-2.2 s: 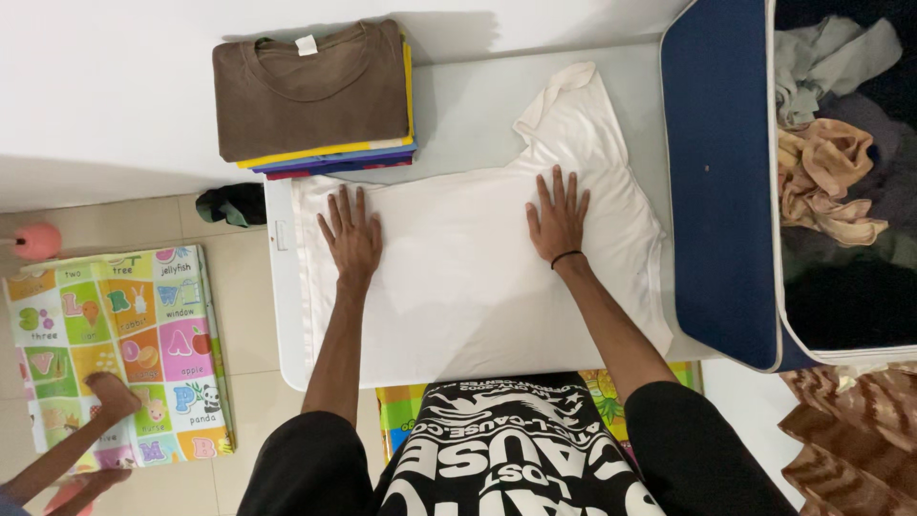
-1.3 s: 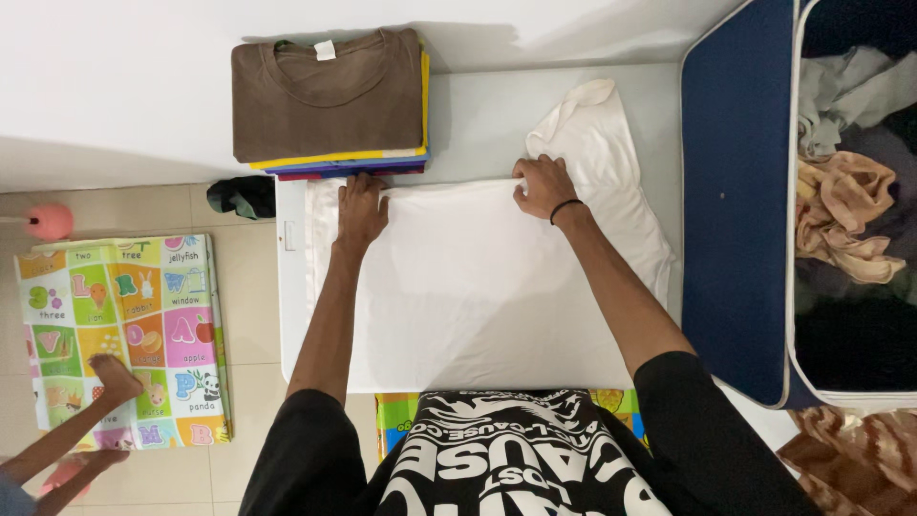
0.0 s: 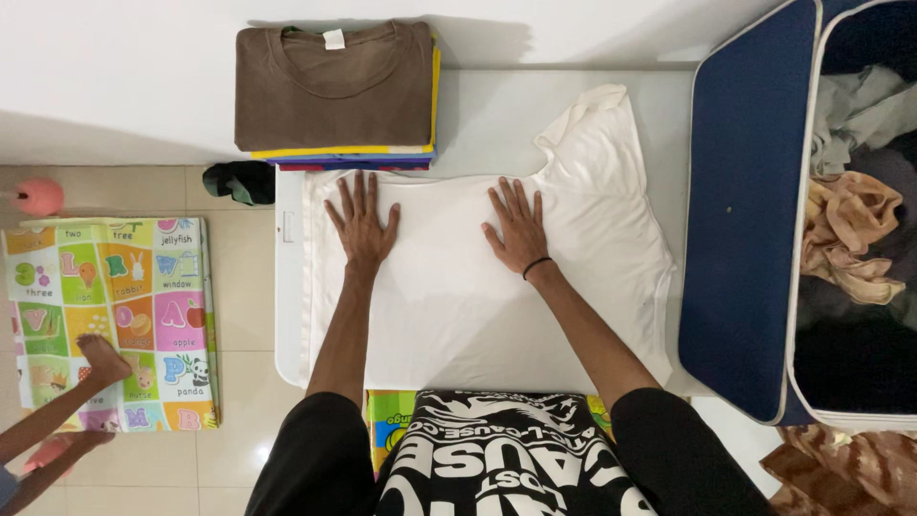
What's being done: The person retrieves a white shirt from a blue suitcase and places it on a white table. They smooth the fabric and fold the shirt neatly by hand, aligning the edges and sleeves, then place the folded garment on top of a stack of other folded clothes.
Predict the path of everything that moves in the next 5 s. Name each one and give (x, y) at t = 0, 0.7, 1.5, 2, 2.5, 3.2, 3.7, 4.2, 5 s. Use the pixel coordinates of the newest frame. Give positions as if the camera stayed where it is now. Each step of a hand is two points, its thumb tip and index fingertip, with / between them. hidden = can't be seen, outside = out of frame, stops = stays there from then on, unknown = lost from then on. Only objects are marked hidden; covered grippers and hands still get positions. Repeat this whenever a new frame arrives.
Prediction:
white T-shirt: (487, 275) (488, 284) (490, 294) (493, 299) (488, 302) (489, 297) (493, 297) (499, 292) (497, 286)
left hand: (396, 207)/(370, 176) (390, 206)/(365, 177) (386, 294)/(364, 264) (368, 308)/(342, 279) (507, 303)/(509, 268) (548, 239)/(550, 206) (594, 190)/(607, 160) (608, 170)/(627, 140) (621, 164)/(633, 130)
right hand: (486, 226)/(494, 191) (588, 216)/(605, 186) (611, 277)/(631, 249) (612, 292)/(638, 263) (578, 275)/(597, 246) (599, 240)/(623, 215) (599, 230)/(620, 202) (599, 225)/(620, 198) (600, 223)/(622, 192)

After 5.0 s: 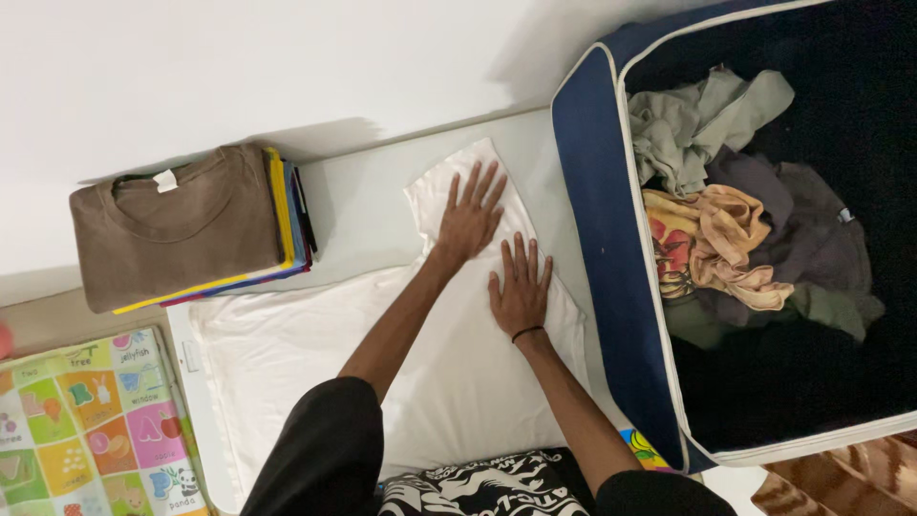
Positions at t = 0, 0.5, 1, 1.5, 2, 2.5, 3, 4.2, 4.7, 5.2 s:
white T-shirt: (401, 364) (404, 367) (399, 366) (400, 362) (408, 366) (399, 376) (387, 384) stops
left hand: (501, 209)/(503, 175) (452, 217)/(447, 183) (508, 207)/(514, 174) (497, 185)/(499, 151) (423, 335)/(418, 302) (268, 325)/(242, 303) (346, 368)/(326, 340) (413, 380)/(405, 350) (347, 343)/(328, 314) (336, 337)/(315, 310)
right hand: (493, 274)/(506, 240) (494, 275)/(507, 242) (491, 273)/(505, 240) (493, 272)/(507, 238) (498, 275)/(510, 241) (494, 283)/(506, 250) (448, 322)/(453, 289) (420, 368)/(421, 337) (492, 308)/(505, 277) (487, 302)/(503, 271)

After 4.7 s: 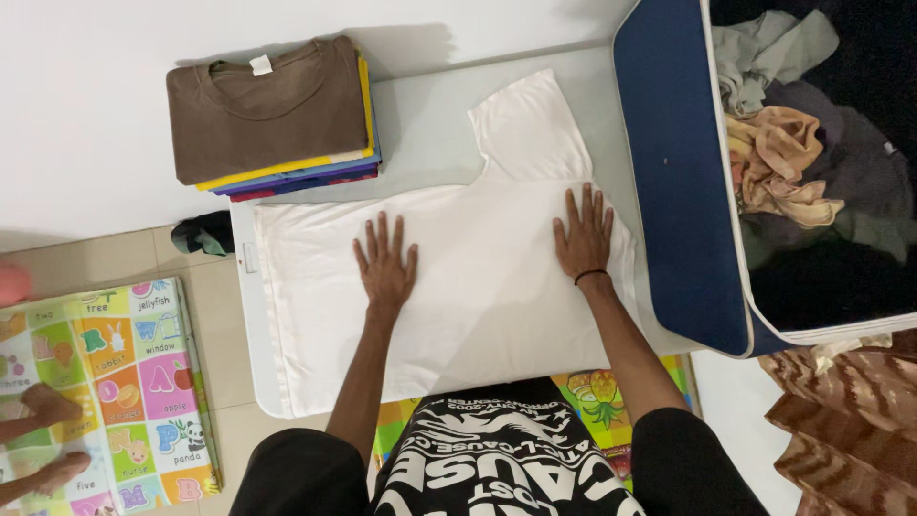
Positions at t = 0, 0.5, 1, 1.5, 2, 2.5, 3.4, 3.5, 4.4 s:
left hand: (414, 247)/(398, 217) (402, 242)/(385, 213) (413, 238)/(395, 208) (320, 234)/(289, 215) (508, 209)/(514, 177) (555, 148)/(565, 118) (540, 200)/(544, 165) (523, 233)/(526, 199) (343, 260)/(313, 236)
right hand: (555, 222)/(569, 192) (550, 215)/(567, 185) (513, 211)/(523, 178) (515, 209)/(526, 177) (533, 202)/(550, 172) (537, 199)/(558, 170) (540, 196)/(561, 167) (542, 198)/(562, 167) (535, 222)/(554, 191)

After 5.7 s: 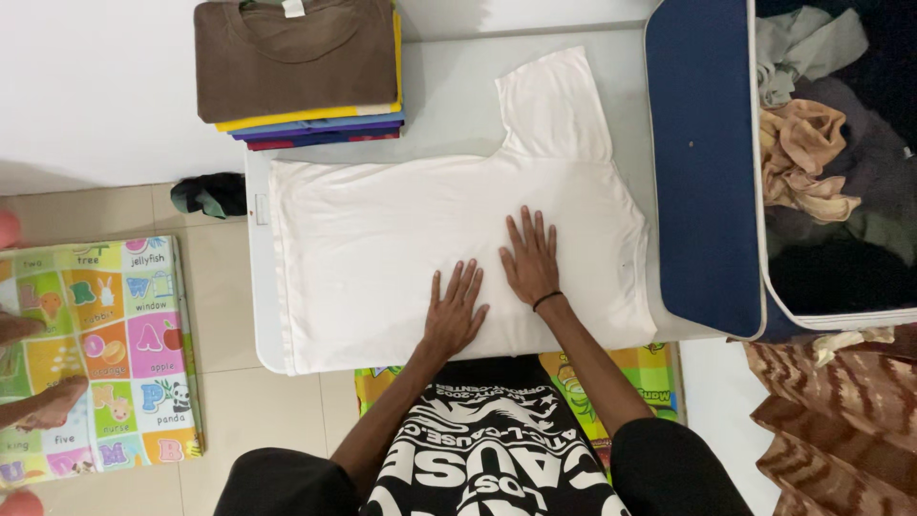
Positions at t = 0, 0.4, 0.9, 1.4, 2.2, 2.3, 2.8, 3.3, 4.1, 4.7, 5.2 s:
white T-shirt: (461, 255) (461, 253) (456, 255) (454, 252) (452, 243) (452, 243) (454, 237) (461, 239) (458, 244) (457, 249) (453, 252)
left hand: (485, 304)/(476, 267) (462, 233)/(457, 199) (393, 195)/(374, 163) (514, 176)/(516, 141) (510, 165)/(496, 128) (511, 166)/(497, 128) (499, 169)/(502, 151) (500, 151)/(491, 124) (517, 136)/(519, 122) (477, 198)/(486, 189) (478, 214)/(486, 204)
right hand: (502, 250)/(511, 217) (533, 204)/(551, 172) (572, 190)/(601, 164) (531, 133)/(539, 103) (542, 70)/(554, 33) (543, 67)/(555, 31) (551, 58)/(557, 53) (563, 98)/(564, 92) (585, 154)/(581, 147) (561, 240)/(554, 234) (548, 247)/(549, 232)

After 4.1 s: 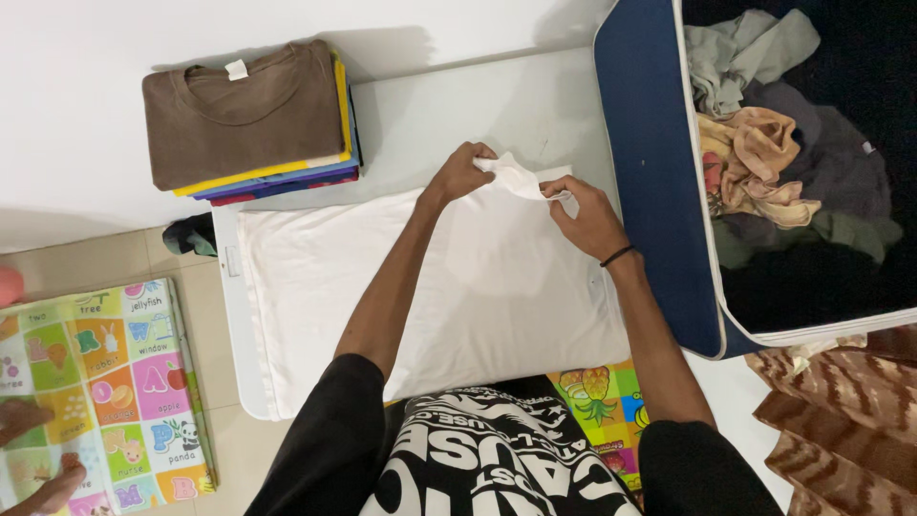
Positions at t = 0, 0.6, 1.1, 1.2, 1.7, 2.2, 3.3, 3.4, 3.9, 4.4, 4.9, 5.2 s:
white T-shirt: (437, 294) (438, 298) (436, 298) (439, 295) (438, 296) (436, 293) (430, 296) (430, 294) (425, 294) (420, 290) (416, 278) (417, 278)
left hand: (491, 175)/(492, 161) (455, 242)/(463, 233) (459, 256)/(465, 247) (448, 257)/(458, 251) (501, 229)/(498, 196) (436, 237)/(427, 204) (399, 270)/(389, 239) (395, 271)/(383, 240) (306, 267)/(284, 242) (308, 246)/(286, 220) (302, 229)/(279, 203) (314, 229)/(290, 200)
right hand: (552, 203)/(548, 195) (539, 283)/(533, 277) (530, 288)/(529, 272) (532, 294)/(529, 286) (512, 220)/(528, 190) (514, 221)/(531, 190) (485, 237)/(499, 204) (490, 236)/(506, 203) (531, 224)/(559, 195) (495, 218)/(518, 185) (489, 197)/(512, 163) (489, 198)/(508, 164)

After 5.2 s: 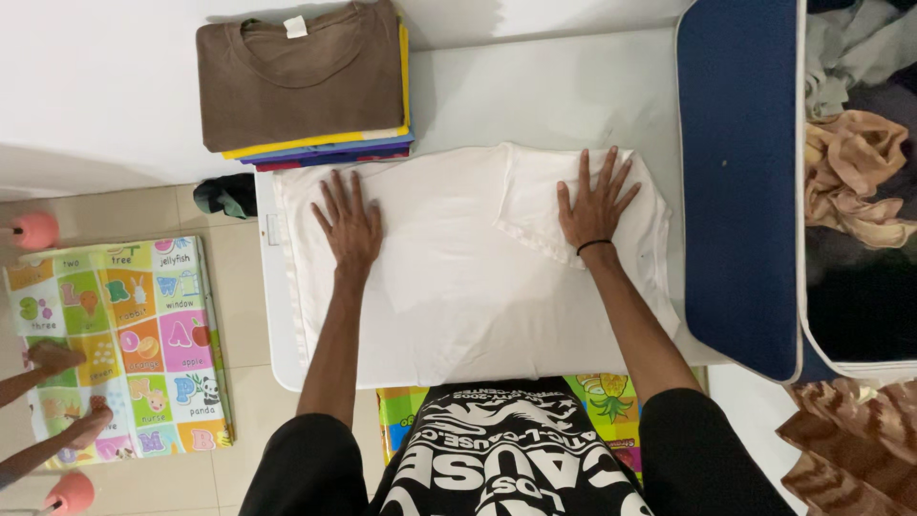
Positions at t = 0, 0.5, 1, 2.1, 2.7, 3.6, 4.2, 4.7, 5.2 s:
white T-shirt: (476, 264) (480, 272) (483, 268) (493, 284) (487, 288) (497, 299) (493, 282) stops
left hand: (374, 203)/(353, 171) (528, 243)/(533, 209) (391, 250)/(376, 219) (407, 314)/(390, 286) (402, 365)/(382, 336) (407, 383)/(384, 356) (465, 342)/(450, 310) (475, 266)/(468, 233) (372, 215)/(351, 188)
right hand: (559, 187)/(584, 152) (608, 207)/(637, 177) (613, 211)/(641, 180) (575, 327)/(581, 298) (635, 325)/(660, 296) (602, 359)/(625, 328) (616, 296)/(639, 270) (599, 215)/(622, 183) (584, 204)/(611, 170)

